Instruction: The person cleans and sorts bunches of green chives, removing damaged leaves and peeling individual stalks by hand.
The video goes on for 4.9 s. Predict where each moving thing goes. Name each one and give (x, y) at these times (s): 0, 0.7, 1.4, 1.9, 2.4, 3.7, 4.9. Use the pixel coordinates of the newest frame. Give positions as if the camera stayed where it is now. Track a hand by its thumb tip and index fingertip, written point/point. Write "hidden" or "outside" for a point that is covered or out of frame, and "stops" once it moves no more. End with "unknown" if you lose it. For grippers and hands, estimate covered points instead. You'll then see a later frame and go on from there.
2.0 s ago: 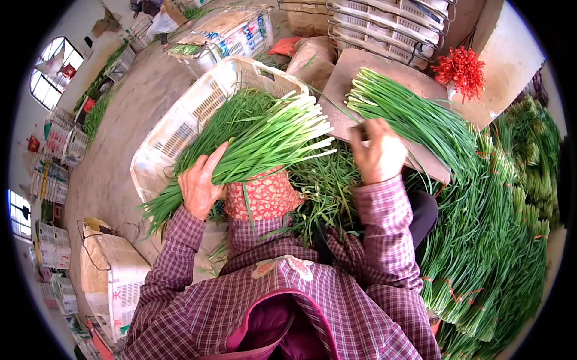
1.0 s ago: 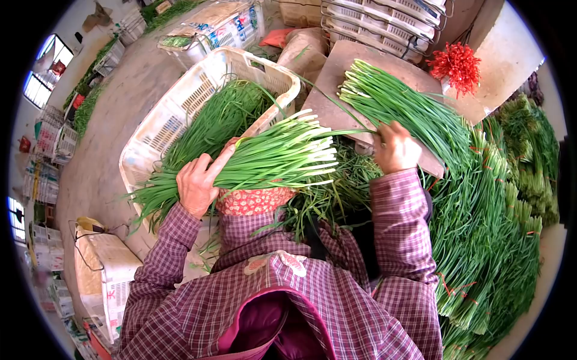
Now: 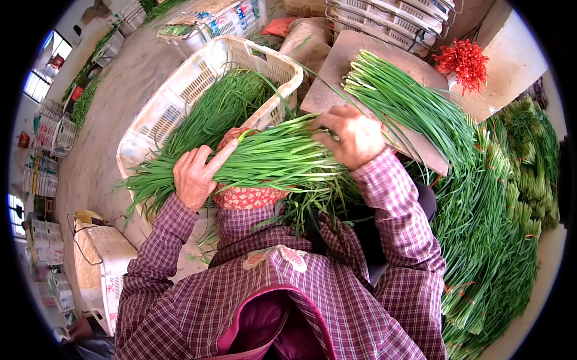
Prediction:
bunch of green chives: (248, 162) (246, 163) (245, 165) (243, 164) (246, 165) (248, 165) (210, 137)
left hand: (206, 168)/(235, 139) (210, 168)/(234, 141) (212, 167)/(235, 141) (213, 166)/(234, 141) (211, 169)/(233, 141) (211, 161)/(232, 142) (207, 195)/(215, 162)
right hand: (318, 135)/(320, 127) (374, 130)/(374, 126) (362, 122)/(364, 120) (311, 136)/(317, 132) (382, 135)/(382, 133) (305, 165)/(309, 159) (338, 124)/(334, 118)

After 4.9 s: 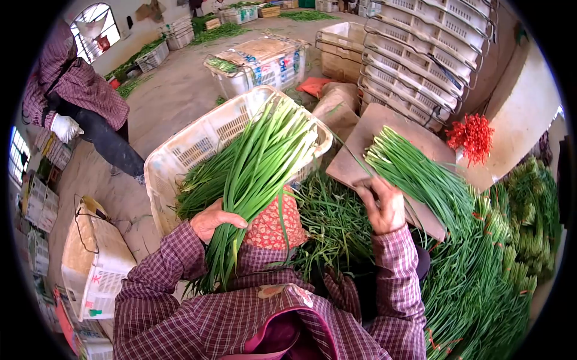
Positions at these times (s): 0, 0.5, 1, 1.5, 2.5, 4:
bunch of green chives: (254, 180) (269, 172) (310, 205) (257, 201) (277, 218) (241, 222)
left hand: (243, 226)/(253, 202) (255, 229)/(269, 206) (286, 256)/(294, 226) (247, 145)/(259, 124) (268, 169)/(269, 152) (219, 162)/(231, 150)
right hand: (360, 191)/(358, 186) (312, 160)/(319, 136) (344, 162)/(316, 153) (243, 172)/(254, 131) (276, 150)/(284, 143) (235, 188)/(246, 169)

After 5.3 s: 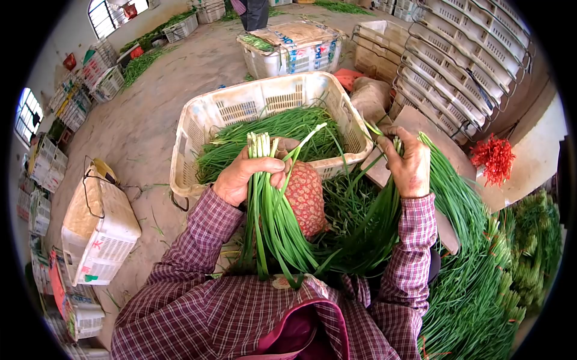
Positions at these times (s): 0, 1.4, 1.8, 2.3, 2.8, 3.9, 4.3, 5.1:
bunch of green chives: (274, 216) (301, 224) (299, 207) (254, 115) (259, 105) (263, 77) (264, 141) (275, 182)
left hand: (281, 165)/(296, 146) (290, 179)/(308, 154) (284, 139)/(298, 135) (155, 38)/(160, 28) (200, 35)/(203, 27) (278, 23)/(277, 10) (338, 200)/(340, 193) (337, 274)/(354, 260)
right hand: (379, 139)/(381, 134) (285, 149)/(285, 141) (290, 156)/(303, 96) (371, 197)/(371, 179) (308, 153)/(310, 149) (425, 124)/(425, 124) (374, 190)/(371, 184) (288, 191)/(289, 186)

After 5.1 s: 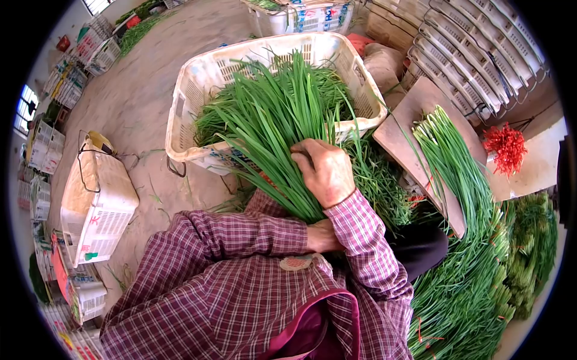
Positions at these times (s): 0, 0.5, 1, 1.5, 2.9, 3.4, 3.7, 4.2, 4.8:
bunch of green chives: (281, 144) (283, 143) (293, 151) (299, 144) (305, 134) (306, 126) (308, 124) (309, 125) (299, 146)
left hand: (345, 249)/(364, 235) (340, 246)/(350, 239) (337, 244)/(336, 237) (333, 248)/(328, 244) (317, 237)/(311, 233) (338, 252)/(334, 248) (341, 252)/(336, 248) (346, 251)/(344, 247) (337, 248)/(336, 244)
right hand: (298, 155)/(300, 150) (293, 158)/(301, 152) (356, 172)/(357, 167) (425, 180)/(424, 175) (190, 168)/(193, 162) (261, 143)/(257, 141) (247, 144)/(253, 136) (243, 140)/(246, 131) (195, 174)/(198, 164)

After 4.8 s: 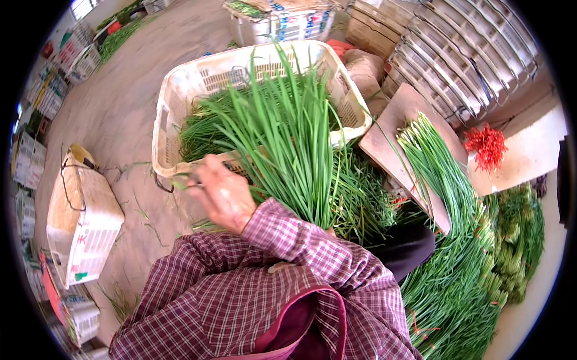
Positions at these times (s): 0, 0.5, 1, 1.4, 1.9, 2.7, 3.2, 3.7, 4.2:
bunch of green chives: (288, 157) (282, 164) (282, 162) (285, 160) (226, 101) (239, 126) (254, 93) (297, 185) (284, 186)
left hand: (331, 255)/(330, 251) (329, 258)/(326, 253) (329, 257)/(326, 253) (339, 252)/(333, 251) (124, 25)/(126, 13) (162, 53)/(161, 45) (143, 9)/(154, 4) (267, 93)/(278, 80) (251, 113)/(254, 103)
right hand: (193, 195)/(196, 183) (333, 114)/(333, 112) (321, 105)/(328, 105) (372, 104)/(375, 104) (396, 135)/(392, 141) (284, 153)/(286, 141) (495, 68)/(495, 51) (291, 100)/(303, 96) (255, 157)/(284, 121)

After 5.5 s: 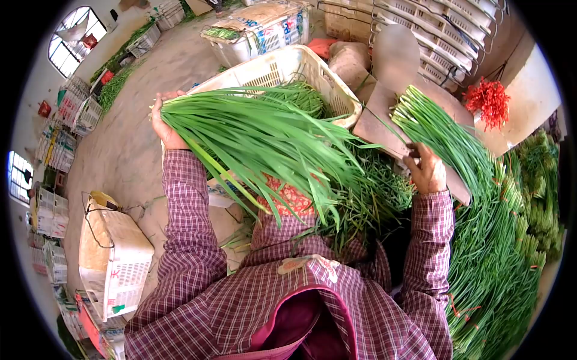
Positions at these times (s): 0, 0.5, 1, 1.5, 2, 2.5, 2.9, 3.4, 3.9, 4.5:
bunch of green chives: (252, 139) (261, 136) (265, 139) (267, 139) (268, 141) (263, 123) (281, 137) (260, 155) (238, 146) (215, 133)
left hand: (158, 98)/(163, 96) (176, 97)/(182, 100) (184, 99)/(193, 100) (190, 99)/(203, 101) (192, 94)/(198, 98) (216, 80)/(213, 74) (243, 73)/(241, 66) (154, 93)/(156, 86) (120, 94)/(121, 81) (83, 89)/(83, 73)
right hand: (406, 158)/(408, 149) (313, 176)/(312, 169) (296, 161)/(301, 149) (283, 149)/(287, 138) (328, 167)/(334, 167) (271, 151)/(287, 139) (311, 95)/(319, 92) (414, 127)/(419, 119) (356, 172)/(361, 133) (390, 185)/(390, 179)

